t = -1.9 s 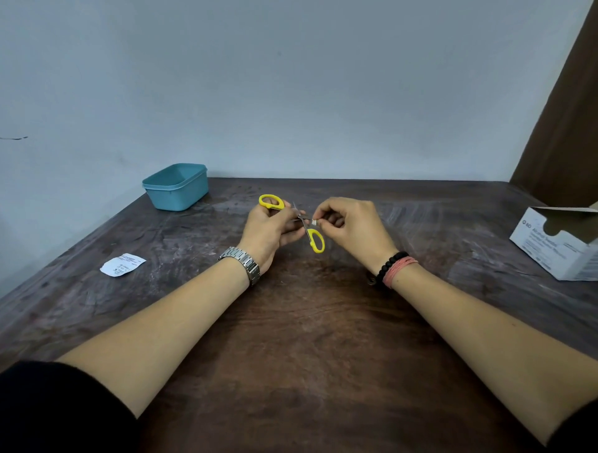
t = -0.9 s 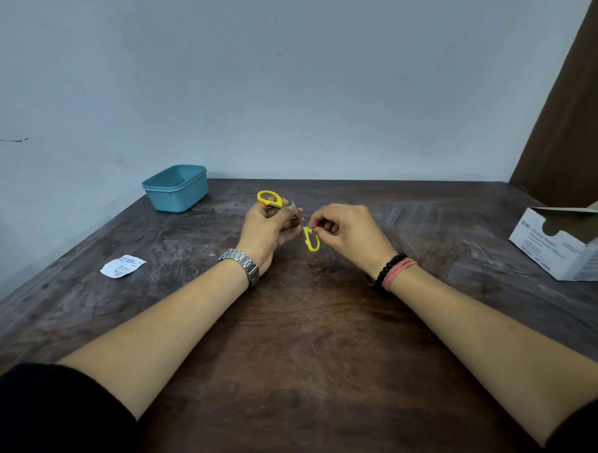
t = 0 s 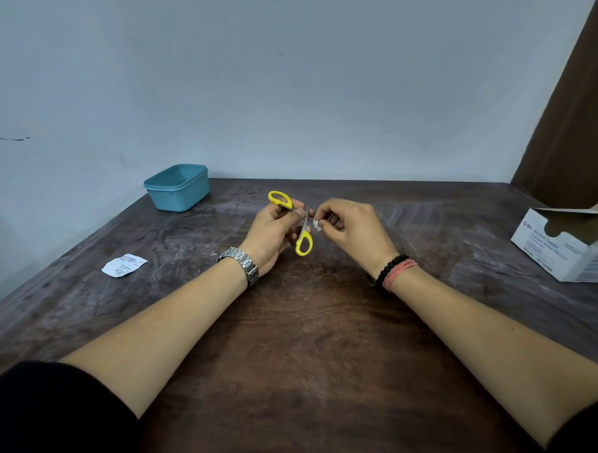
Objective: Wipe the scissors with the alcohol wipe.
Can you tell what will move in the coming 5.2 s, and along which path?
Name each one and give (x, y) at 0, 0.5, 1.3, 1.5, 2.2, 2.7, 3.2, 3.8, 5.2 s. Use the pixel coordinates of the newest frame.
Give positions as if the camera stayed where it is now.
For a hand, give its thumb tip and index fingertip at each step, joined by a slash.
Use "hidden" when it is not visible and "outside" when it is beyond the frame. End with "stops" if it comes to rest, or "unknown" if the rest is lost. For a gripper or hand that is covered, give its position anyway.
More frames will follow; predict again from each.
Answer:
small yellow-handled scissors: (302, 217) (302, 222) (299, 217) (301, 216) (315, 208) (309, 224) (309, 221) (309, 224) (316, 226)
small white alcohol wipe: (317, 225) (321, 220) (332, 211) (326, 211) (343, 199) (322, 221) (333, 219) (327, 219) (339, 218)
left hand: (303, 211)/(302, 207) (312, 219)/(309, 212) (309, 218)/(310, 213) (312, 217)/(311, 207) (309, 208)/(310, 201) (306, 216)/(308, 199) (302, 210)/(303, 195) (305, 214)/(309, 204) (316, 237)/(316, 215)
right hand: (323, 223)/(318, 220) (326, 217)/(322, 214) (335, 209)/(337, 205) (330, 210)/(330, 206) (345, 199)/(347, 196) (327, 219)/(325, 218) (334, 218)/(334, 217) (331, 220)/(328, 218) (343, 218)/(341, 218)

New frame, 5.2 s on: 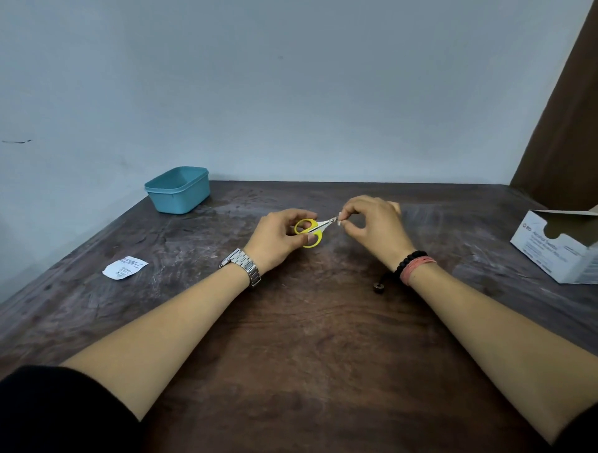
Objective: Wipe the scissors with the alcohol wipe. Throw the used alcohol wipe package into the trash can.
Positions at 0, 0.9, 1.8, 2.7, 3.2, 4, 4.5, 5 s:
small yellow-handled scissors: (316, 229) (316, 230) (279, 201) (171, 181) hidden hidden hidden hidden
small white alcohol wipe: (338, 220) (333, 218) (348, 209) (340, 217) (334, 220) (288, 249) (297, 251) (373, 243)
white printed wipe packet: (124, 267) (124, 267) (124, 267) (124, 267) (124, 267) (145, 268) (257, 251) (378, 251)
left hand: (316, 239)/(316, 218) (316, 240)/(319, 218) (273, 206)/(274, 192) (171, 176)/(166, 180) (146, 200)/(144, 205) (149, 271)/(151, 256) (261, 253)/(264, 240) (368, 234)/(381, 235)
right hand: (342, 221)/(341, 221) (336, 218)/(335, 220) (349, 209)/(350, 208) (341, 214)/(342, 214) (333, 218)/(334, 220) (286, 257)/(287, 244) (296, 252)/(289, 248) (371, 246)/(384, 245)

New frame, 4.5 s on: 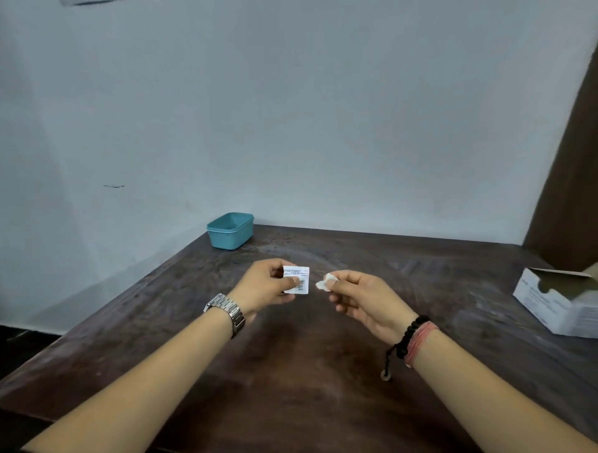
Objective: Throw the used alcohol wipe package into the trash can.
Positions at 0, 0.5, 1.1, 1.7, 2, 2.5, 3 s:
small white alcohol wipe: (326, 282) (383, 279) hidden hidden hidden hidden hidden
white printed wipe packet: (296, 279) (383, 283) (590, 320) outside outside outside outside
left hand: (299, 282)/(301, 272) (380, 272)/(390, 274) (574, 324)/(574, 313) outside outside outside outside
right hand: (325, 283)/(320, 279) (382, 281)/(391, 281) (586, 322)/(593, 313) outside unknown

